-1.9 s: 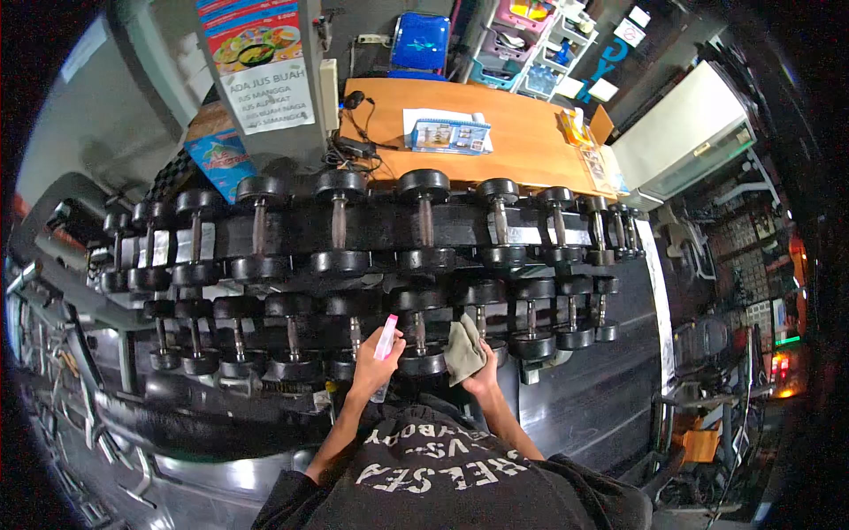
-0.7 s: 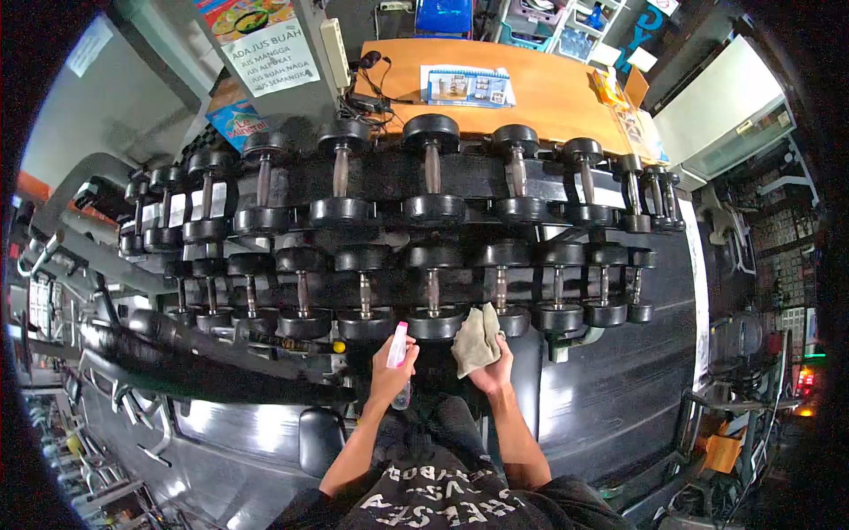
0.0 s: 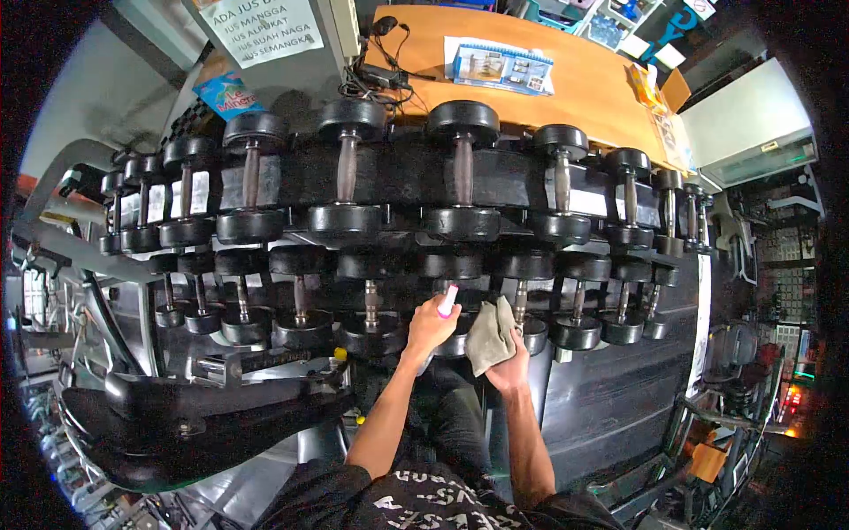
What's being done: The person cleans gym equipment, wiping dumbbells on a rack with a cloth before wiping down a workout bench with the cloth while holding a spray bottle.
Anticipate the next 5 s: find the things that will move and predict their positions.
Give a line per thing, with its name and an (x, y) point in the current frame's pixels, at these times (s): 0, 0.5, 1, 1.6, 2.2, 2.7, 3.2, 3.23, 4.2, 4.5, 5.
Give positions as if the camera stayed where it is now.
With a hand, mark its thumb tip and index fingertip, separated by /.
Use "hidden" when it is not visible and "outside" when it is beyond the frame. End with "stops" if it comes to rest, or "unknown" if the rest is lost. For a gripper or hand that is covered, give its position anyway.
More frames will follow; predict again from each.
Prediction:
clear spray bottle with pink nozzle: (439, 318) (446, 327) (452, 332) (453, 333) (449, 339) (436, 336) (450, 341) stops
gray-green cleaning cloth: (491, 335) (449, 271) (410, 257) (488, 270) (408, 275) (489, 273) (488, 258) (488, 258) hidden hidden hidden
left hand: (456, 302)/(447, 302) (456, 311)/(453, 306) (466, 315)/(455, 311) (466, 315)/(457, 314) (461, 320)/(455, 315) (448, 317)/(443, 316) (460, 325)/(454, 320) stops
right hand: (516, 324)/(494, 310) (457, 280)/(446, 257) (409, 279)/(406, 273) (480, 264)/(485, 260) (417, 277)/(409, 270) (479, 275)/(485, 262) (484, 249)/(489, 237) (484, 249)/(489, 237) unknown

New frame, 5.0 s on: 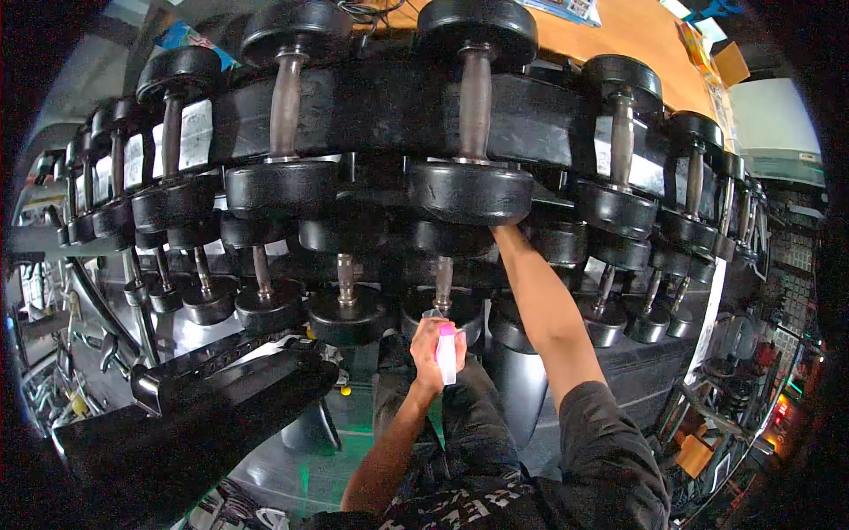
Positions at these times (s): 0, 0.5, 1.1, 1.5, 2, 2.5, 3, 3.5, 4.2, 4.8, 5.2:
clear spray bottle with pink nozzle: (444, 350) (439, 348) (440, 346) (440, 346) (442, 347) (446, 350) (440, 348) (429, 352) (392, 397) (362, 405) (352, 408)
gray-green cleaning cloth: hidden hidden hidden hidden hidden hidden hidden (500, 249) (488, 285) (469, 259) (419, 276)
left hand: (460, 329)/(453, 325) (456, 326)/(448, 322) (455, 328)/(447, 322) (456, 326)/(446, 322) (459, 327)/(449, 323) (462, 330)/(451, 324) (457, 329)/(448, 324) (446, 333)/(439, 327) (415, 381)/(409, 377) (389, 387)/(382, 384) (376, 393)/(372, 389)

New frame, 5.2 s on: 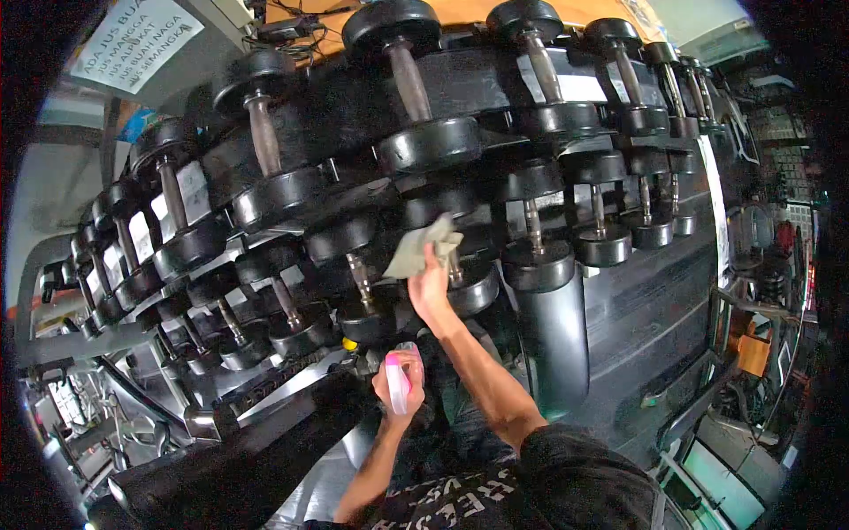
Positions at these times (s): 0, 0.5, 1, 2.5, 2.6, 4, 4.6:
clear spray bottle with pink nozzle: (398, 380) (400, 384) (421, 341) (411, 342) (406, 345) (410, 352) (410, 363)
gray-green cleaning cloth: (422, 248) (403, 239) (497, 231) (418, 250) (401, 261) (407, 276) (477, 264)
left hand: (415, 358)/(411, 357) (411, 361)/(410, 363) (442, 335)/(432, 315) (419, 322)/(413, 319) (413, 324)/(406, 320) (421, 334)/(415, 328) (424, 349)/(420, 345)
right hand: (431, 239)/(432, 225) (422, 217)/(414, 212) (521, 229)/(505, 216) (430, 260)/(427, 249) (417, 273)/(411, 265) (417, 283)/(418, 278) (479, 265)/(489, 256)

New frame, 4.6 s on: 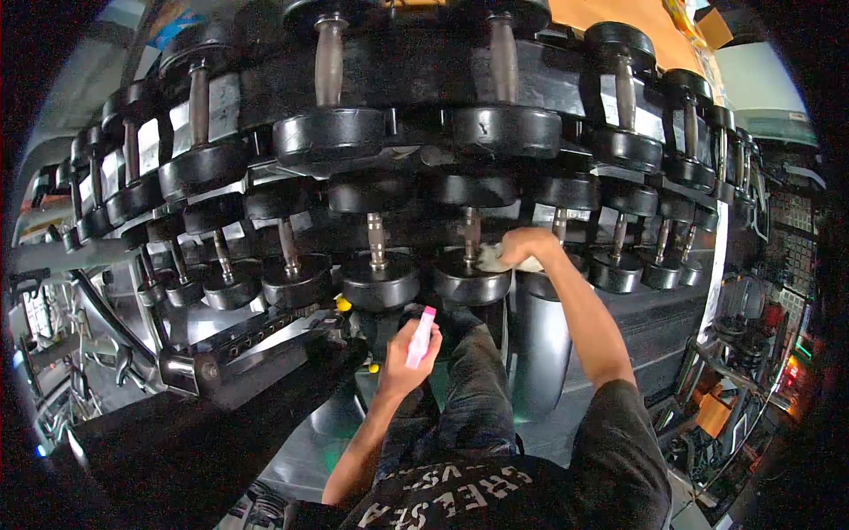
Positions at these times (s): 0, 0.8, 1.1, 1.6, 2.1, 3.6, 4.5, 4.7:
clear spray bottle with pink nozzle: (418, 343) (399, 351) (401, 357) (426, 368) (468, 377) (456, 382) (450, 389) (440, 388)
gray-green cleaning cloth: (499, 257) (436, 237) (462, 248) (439, 263) (553, 296) (467, 297) (513, 263) (481, 279)
left hand: (436, 331)/(432, 327) (420, 340)/(415, 335) (422, 348)/(417, 344) (445, 362)/(439, 354) (489, 364)/(477, 360) (471, 372)/(464, 366) (466, 379)/(460, 373) (456, 378)/(449, 370)
right hand: (502, 259)/(511, 253) (454, 243)/(457, 237) (426, 247)/(432, 244) (449, 273)/(443, 262) (566, 290)/(552, 277) (482, 311)/(464, 300) (511, 268)/(515, 257) (481, 300)/(476, 280)

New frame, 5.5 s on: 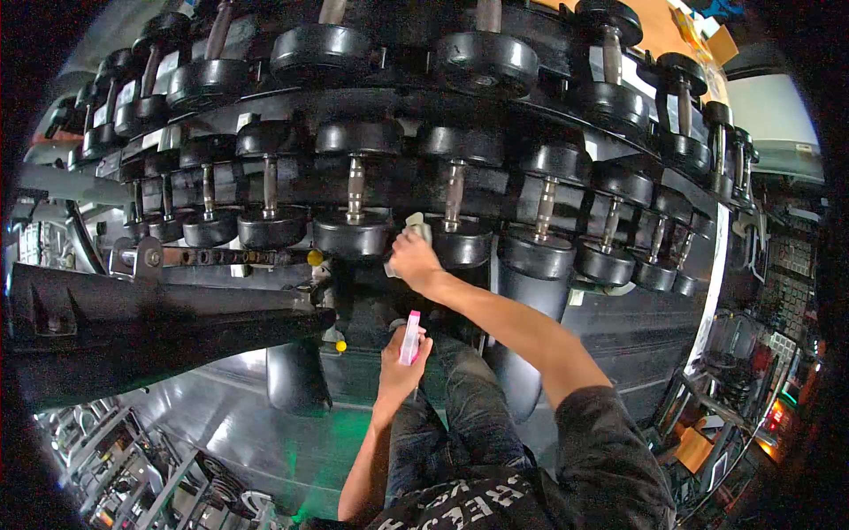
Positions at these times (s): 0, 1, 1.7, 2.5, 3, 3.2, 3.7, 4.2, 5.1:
clear spray bottle with pink nozzle: (409, 347) (388, 350) (393, 345) (395, 348) (395, 352) (401, 348) (383, 364) (379, 410) (440, 482)
gray-green cleaning cloth: (413, 238) hidden (453, 284) (453, 287) (451, 283) (439, 298) (411, 261) (500, 277) (618, 404)
left hand: (429, 337)/(422, 329) (407, 342)/(403, 334) (414, 340)/(410, 331) (417, 340)/(412, 328) (415, 342)/(410, 337) (421, 337)/(415, 331) (401, 354)/(395, 348) (401, 392)/(393, 383) (485, 467)/(477, 461)
right hand: (409, 261)/(404, 253) (476, 238)/(466, 229) (473, 268)/(461, 259) (467, 265)/(452, 260) (474, 270)/(460, 261) (458, 288)/(440, 280) (428, 249)/(414, 238) (520, 278)/(506, 260) (649, 412)/(635, 367)

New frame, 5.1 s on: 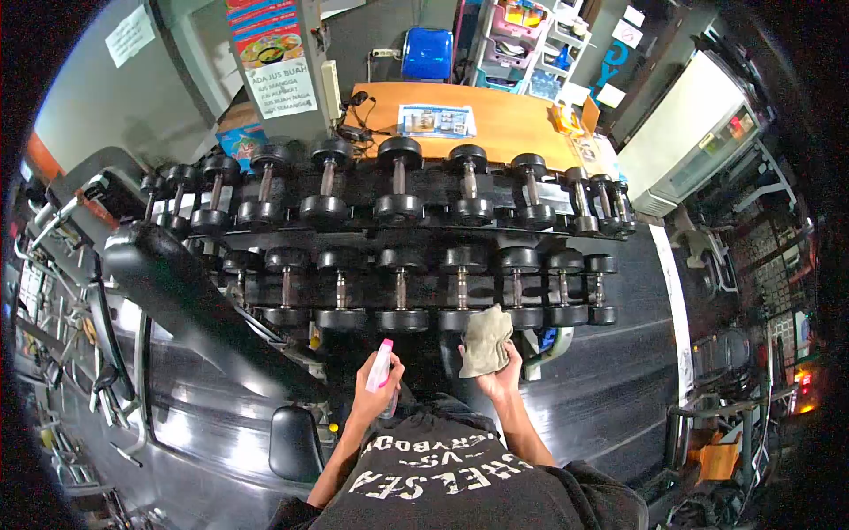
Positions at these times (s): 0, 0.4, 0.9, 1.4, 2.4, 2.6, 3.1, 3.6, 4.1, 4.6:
clear spray bottle with pink nozzle: (381, 376) (377, 346) (382, 316) (414, 259) (463, 182) (462, 168) (460, 159) (460, 165) (481, 168) (467, 166)
gray-green cleaning cloth: (486, 342) (490, 337) (481, 318) (501, 258) (519, 185) (521, 190) (508, 161) (447, 156) (465, 145) (497, 162)
left hand: (401, 362)/(397, 360) (399, 337)/(395, 330) (405, 309)/(403, 300) (435, 252)/(431, 247) (477, 172)/(469, 167) (477, 157)/(472, 155) (475, 150)/(472, 150) (470, 156)/(468, 153) (488, 163)/(485, 158) (481, 163)/(477, 160)
right hand: (507, 339)/(489, 321) (510, 334)/(490, 313) (503, 315)/(487, 301) (519, 253)/(504, 243) (537, 178)/(519, 176) (539, 182)/(522, 180) (516, 153)/(508, 155) (445, 161)/(445, 160) (471, 151)/(463, 141) (492, 161)/(493, 165)

